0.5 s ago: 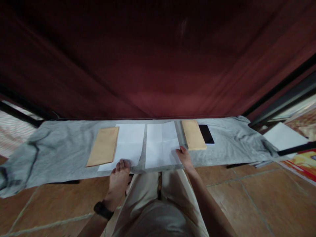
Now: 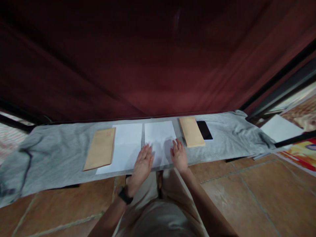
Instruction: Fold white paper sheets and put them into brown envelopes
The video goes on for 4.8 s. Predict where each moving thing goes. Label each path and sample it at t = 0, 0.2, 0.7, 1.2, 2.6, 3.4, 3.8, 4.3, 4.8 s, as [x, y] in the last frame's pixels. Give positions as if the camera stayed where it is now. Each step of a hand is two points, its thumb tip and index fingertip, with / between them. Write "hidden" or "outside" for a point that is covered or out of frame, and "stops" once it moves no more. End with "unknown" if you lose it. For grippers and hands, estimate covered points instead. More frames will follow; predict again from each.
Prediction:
left hand: [152, 158]/[151, 148] [165, 149]/[165, 140] [165, 144]/[166, 137] [148, 139]/[146, 133] [167, 138]/[166, 132] [160, 138]/[158, 131] [161, 156]/[161, 147] stops
right hand: [172, 149]/[172, 141] [168, 150]/[168, 142] [167, 147]/[168, 140] [167, 148]/[167, 140] [167, 147]/[167, 139] [167, 146]/[167, 139] [163, 145]/[164, 137] [162, 132]/[164, 126] [163, 149]/[163, 140]

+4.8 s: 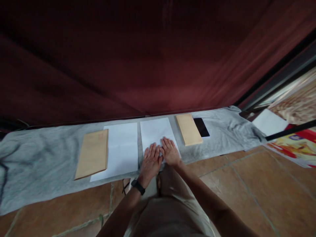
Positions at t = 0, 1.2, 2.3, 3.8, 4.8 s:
white paper sheet: [159, 141] [159, 141] [159, 140] [159, 146] [161, 150]
left hand: [161, 157]/[160, 147] [168, 147]/[166, 138] [159, 165]/[162, 155] [156, 172]/[162, 164] [146, 166]/[148, 163]
right hand: [161, 149]/[161, 140] [170, 155]/[171, 146] [170, 156]/[172, 146] [181, 163]/[173, 158] [179, 158]/[176, 156]

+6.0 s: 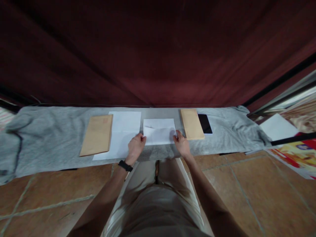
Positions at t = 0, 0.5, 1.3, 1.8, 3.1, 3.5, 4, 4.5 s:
left hand: [145, 138]/[144, 140] [145, 135]/[143, 136] [145, 129]/[143, 130] [145, 128]/[143, 129] [147, 128]/[143, 127] [145, 129]/[146, 127] [160, 131]/[160, 124] [159, 132]/[160, 126]
right hand: [174, 137]/[176, 131] [174, 135]/[176, 130] [173, 129]/[174, 126] [173, 128]/[174, 125] [158, 131]/[159, 124] [158, 131]/[160, 124] [161, 132]/[160, 124] [162, 131]/[162, 125]

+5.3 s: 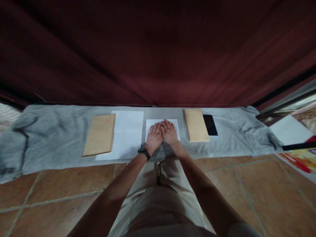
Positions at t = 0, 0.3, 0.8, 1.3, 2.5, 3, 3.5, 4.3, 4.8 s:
left hand: [161, 134]/[162, 126] [162, 134]/[162, 126] [163, 134]/[162, 126] [163, 134]/[163, 127] [163, 134]/[163, 126] [156, 129]/[152, 122] [162, 129]/[159, 121] [156, 131]/[156, 123] [158, 131]/[156, 122]
right hand: [162, 128]/[161, 123] [164, 128]/[164, 122] [170, 129]/[173, 123] [167, 133]/[167, 126] [167, 133]/[168, 126] [167, 133]/[168, 125] [167, 133]/[168, 125] [158, 128]/[158, 122] [166, 129]/[168, 122]

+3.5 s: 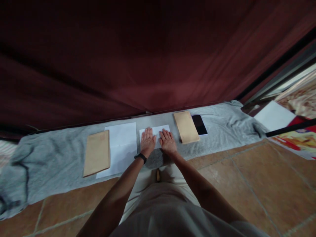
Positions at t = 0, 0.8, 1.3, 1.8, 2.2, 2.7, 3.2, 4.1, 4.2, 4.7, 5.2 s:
white paper sheet: [155, 138] [156, 137] [155, 137] [155, 137] [156, 138] [156, 134] [161, 133] [159, 141] stops
left hand: [155, 137]/[151, 130] [150, 140]/[149, 132] [152, 139]/[149, 132] [148, 140]/[146, 133] [145, 140]/[143, 138] [147, 134]/[145, 135] [152, 143]/[150, 140] [156, 145]/[156, 138] [162, 146]/[163, 140] [161, 140]/[162, 135] [160, 154]/[162, 145]
right hand: [160, 140]/[160, 132] [151, 137]/[151, 131] [159, 136]/[160, 129] [162, 146]/[162, 137] [158, 150]/[157, 142] [157, 148]/[155, 139] [163, 140]/[161, 143] [161, 151]/[158, 144] [161, 153]/[158, 147] [161, 157]/[157, 152] [164, 151]/[161, 147]

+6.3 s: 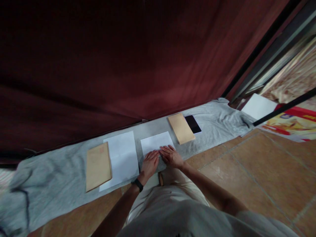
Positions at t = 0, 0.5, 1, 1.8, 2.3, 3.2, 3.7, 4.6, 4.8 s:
left hand: [157, 158]/[161, 153] [159, 148]/[158, 140] [153, 148]/[153, 140] [156, 146]/[153, 139] [153, 145]/[150, 138] [152, 147]/[148, 140] [156, 148]/[153, 140] [161, 149]/[158, 141] [162, 156]/[160, 148]
right hand: [163, 157]/[159, 152] [164, 156]/[160, 150] [154, 147]/[153, 140] [162, 145]/[163, 137] [162, 145]/[163, 137] [161, 143]/[162, 136] [166, 147]/[167, 138] stops

